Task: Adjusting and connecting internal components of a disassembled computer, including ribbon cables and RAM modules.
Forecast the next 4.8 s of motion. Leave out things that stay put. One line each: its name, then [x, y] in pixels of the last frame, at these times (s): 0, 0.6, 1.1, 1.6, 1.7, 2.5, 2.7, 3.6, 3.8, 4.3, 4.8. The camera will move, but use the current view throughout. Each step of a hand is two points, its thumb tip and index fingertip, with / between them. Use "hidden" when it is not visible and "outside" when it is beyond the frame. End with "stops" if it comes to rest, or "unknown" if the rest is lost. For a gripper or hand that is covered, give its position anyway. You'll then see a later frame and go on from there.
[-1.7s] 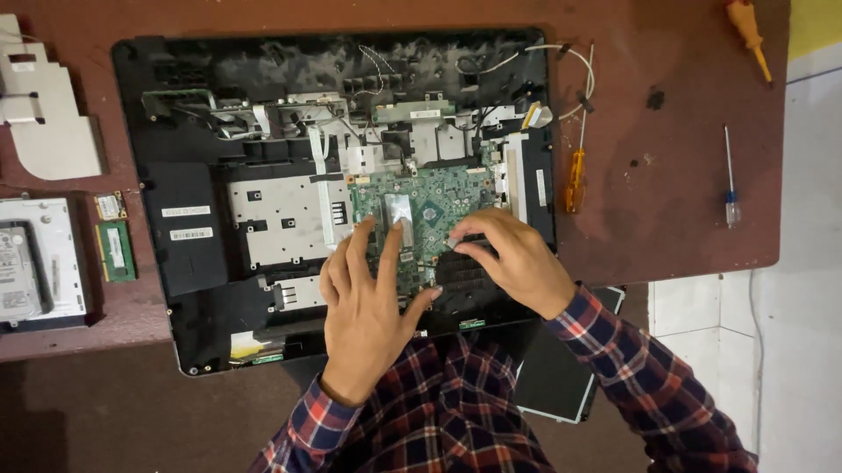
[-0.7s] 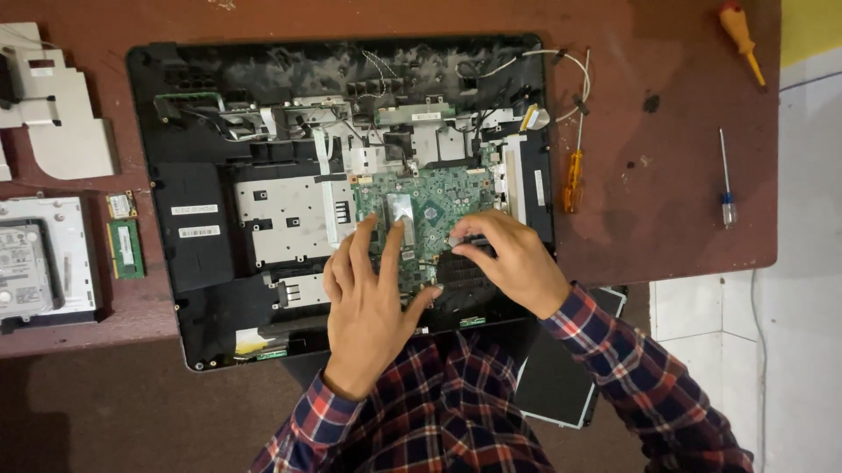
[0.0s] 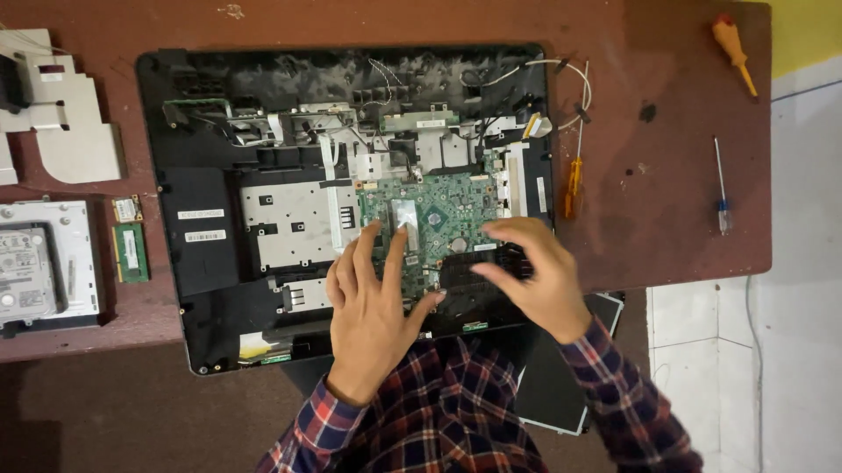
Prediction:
green RAM module: [132, 251] [132, 251] [132, 251] [132, 251] [132, 251] [129, 246] [127, 245] [300, 272] [333, 281] [382, 315] [401, 309]
left hand: [443, 290]/[402, 233] [442, 290]/[403, 235] [428, 306]/[406, 263] [296, 332]/[285, 300] [210, 303]/[185, 283] [146, 247]/[96, 236] [142, 260]/[85, 234] [283, 284]/[265, 256] [324, 292]/[295, 257] [366, 326]/[372, 338] [395, 332]/[395, 333]
right hand: [476, 271]/[491, 233] [447, 282]/[459, 240] [516, 268]/[520, 243] [596, 256]/[581, 286] [593, 261]/[582, 293] [578, 263]/[570, 284] [578, 265]/[570, 285] [563, 250]/[564, 268] [563, 246]/[574, 263] [552, 277]/[556, 276] [413, 328]/[418, 298]

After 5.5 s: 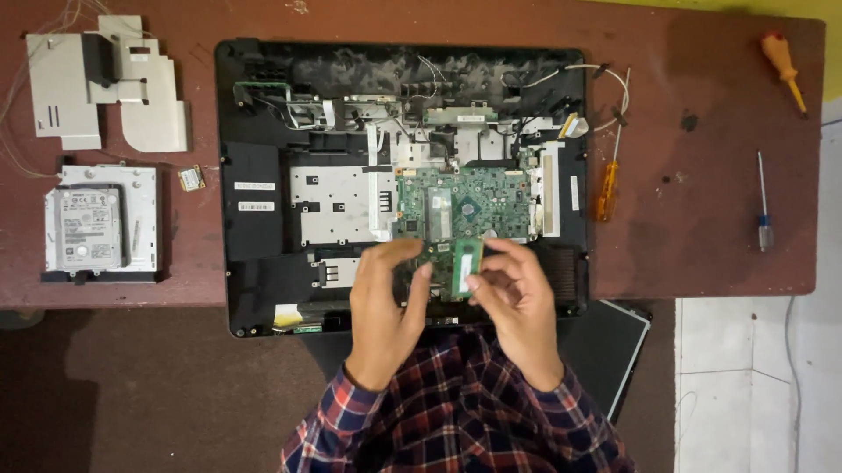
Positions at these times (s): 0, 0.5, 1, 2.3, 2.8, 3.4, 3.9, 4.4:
green RAM module: [466, 267] [484, 243] [479, 247] [477, 247] [478, 245] [476, 242] [486, 239] [490, 235]
left hand: [427, 266]/[420, 247] [467, 268]/[461, 226] [449, 255]/[428, 219] stops
right hand: [470, 282]/[486, 240] [491, 258]/[509, 230] [496, 257]/[487, 237] [492, 244]/[490, 244] [491, 247]/[490, 236] [488, 246]/[493, 219] [501, 241]/[506, 219] [503, 242]/[513, 215]

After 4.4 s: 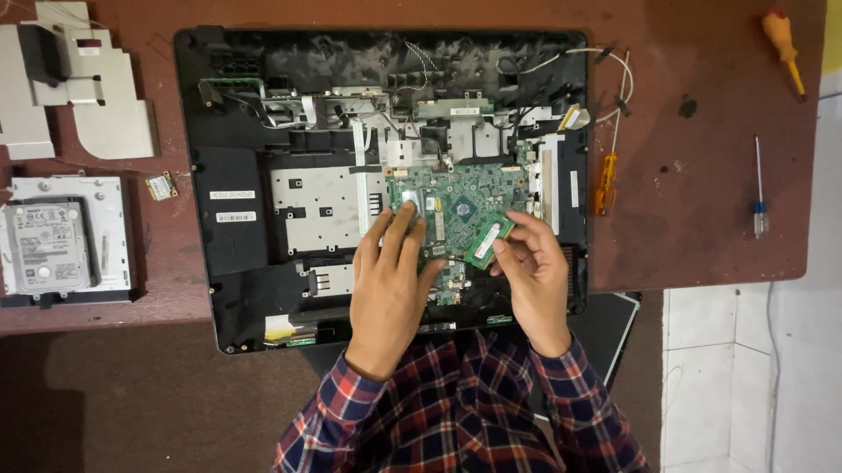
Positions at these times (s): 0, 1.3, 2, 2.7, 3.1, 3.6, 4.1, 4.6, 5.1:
green RAM module: [488, 240] [485, 237] [488, 227] [473, 222] [462, 213] [449, 216] [445, 217] [440, 217] [436, 218]
right hand: [500, 244]/[511, 214] [498, 244]/[510, 214] [490, 237]/[508, 221] [490, 230]/[473, 221] [468, 226]/[466, 206] [451, 226]/[459, 189] [449, 225]/[457, 191] [443, 228]/[449, 192] [440, 224]/[443, 189]

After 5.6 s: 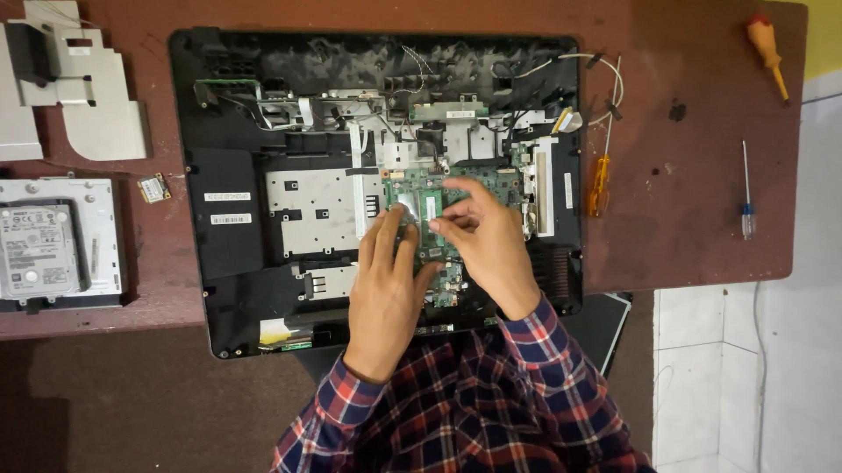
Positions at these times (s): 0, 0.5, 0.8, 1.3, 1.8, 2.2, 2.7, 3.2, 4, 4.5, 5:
left hand: [443, 264]/[416, 232] [443, 264]/[415, 229] [444, 261]/[413, 228] [445, 260]/[414, 227] [446, 261]/[413, 223] [446, 259]/[402, 214] [439, 260]/[432, 221] [444, 260]/[429, 228] [437, 287]/[423, 231] [151, 215]/[124, 186] [158, 206]/[135, 206]
right hand: [433, 223]/[442, 184] [434, 224]/[446, 185] [434, 226]/[461, 194] [435, 224]/[476, 175] [437, 221]/[471, 184] [448, 234]/[447, 214] [473, 248]/[433, 216] [473, 246]/[439, 220] [461, 259]/[432, 220] [474, 274]/[464, 228] [495, 289]/[496, 248]

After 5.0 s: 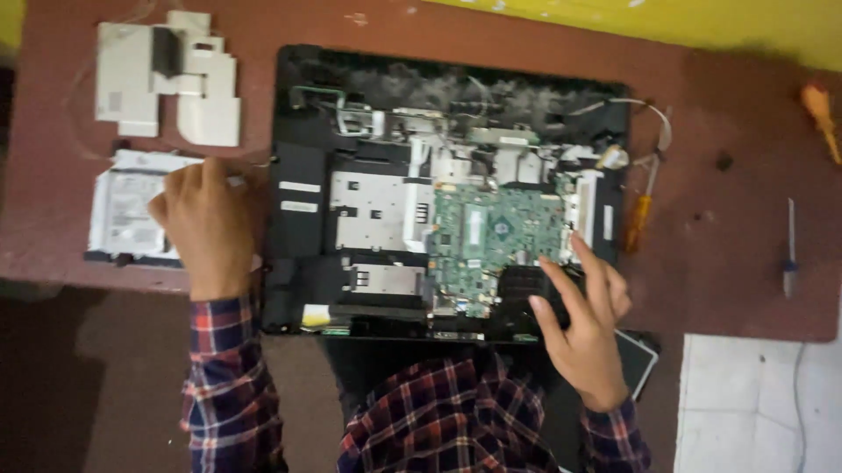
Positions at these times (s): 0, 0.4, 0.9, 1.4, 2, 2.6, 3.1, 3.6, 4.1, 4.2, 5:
small white-labelled Wi-Fi card: [236, 183] [333, 229] [471, 295] [472, 304] [476, 293] [460, 277] stops
left hand: [242, 186]/[225, 184] [318, 227]/[319, 215] [474, 308]/[461, 274] [467, 321]/[450, 297] [478, 305]/[432, 282] [478, 310]/[415, 262] stops
right hand: [535, 299]/[540, 261] [540, 288]/[539, 264] [484, 309]/[485, 290] [482, 310]/[482, 297] [490, 296]/[488, 285] [469, 279]/[470, 272] [467, 277]/[468, 268] [462, 275]/[466, 268] [461, 274]/[464, 267] [462, 273]/[465, 267] [462, 273]/[465, 274]

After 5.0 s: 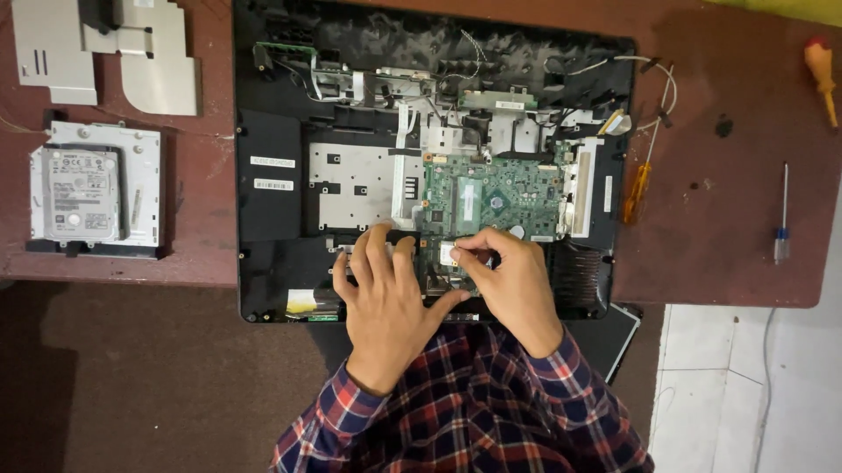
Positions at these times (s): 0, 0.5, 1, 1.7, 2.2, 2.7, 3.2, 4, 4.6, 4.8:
left hand: [467, 289]/[404, 243] [469, 286]/[404, 243] [469, 285]/[406, 242] [462, 279]/[429, 231] [429, 254]/[433, 236] [434, 221]/[434, 237] [432, 218]/[431, 233] [429, 212]/[430, 223] [446, 295]/[442, 281] [453, 290]/[448, 261]
right hand: [453, 252]/[456, 253] [449, 258]/[456, 252] [461, 276]/[461, 252] [454, 291]/[453, 270] [448, 299]/[453, 273] [443, 305]/[448, 280] [443, 306]/[449, 280] [444, 304]/[448, 278] [492, 276]/[453, 261] [493, 278]/[458, 265]

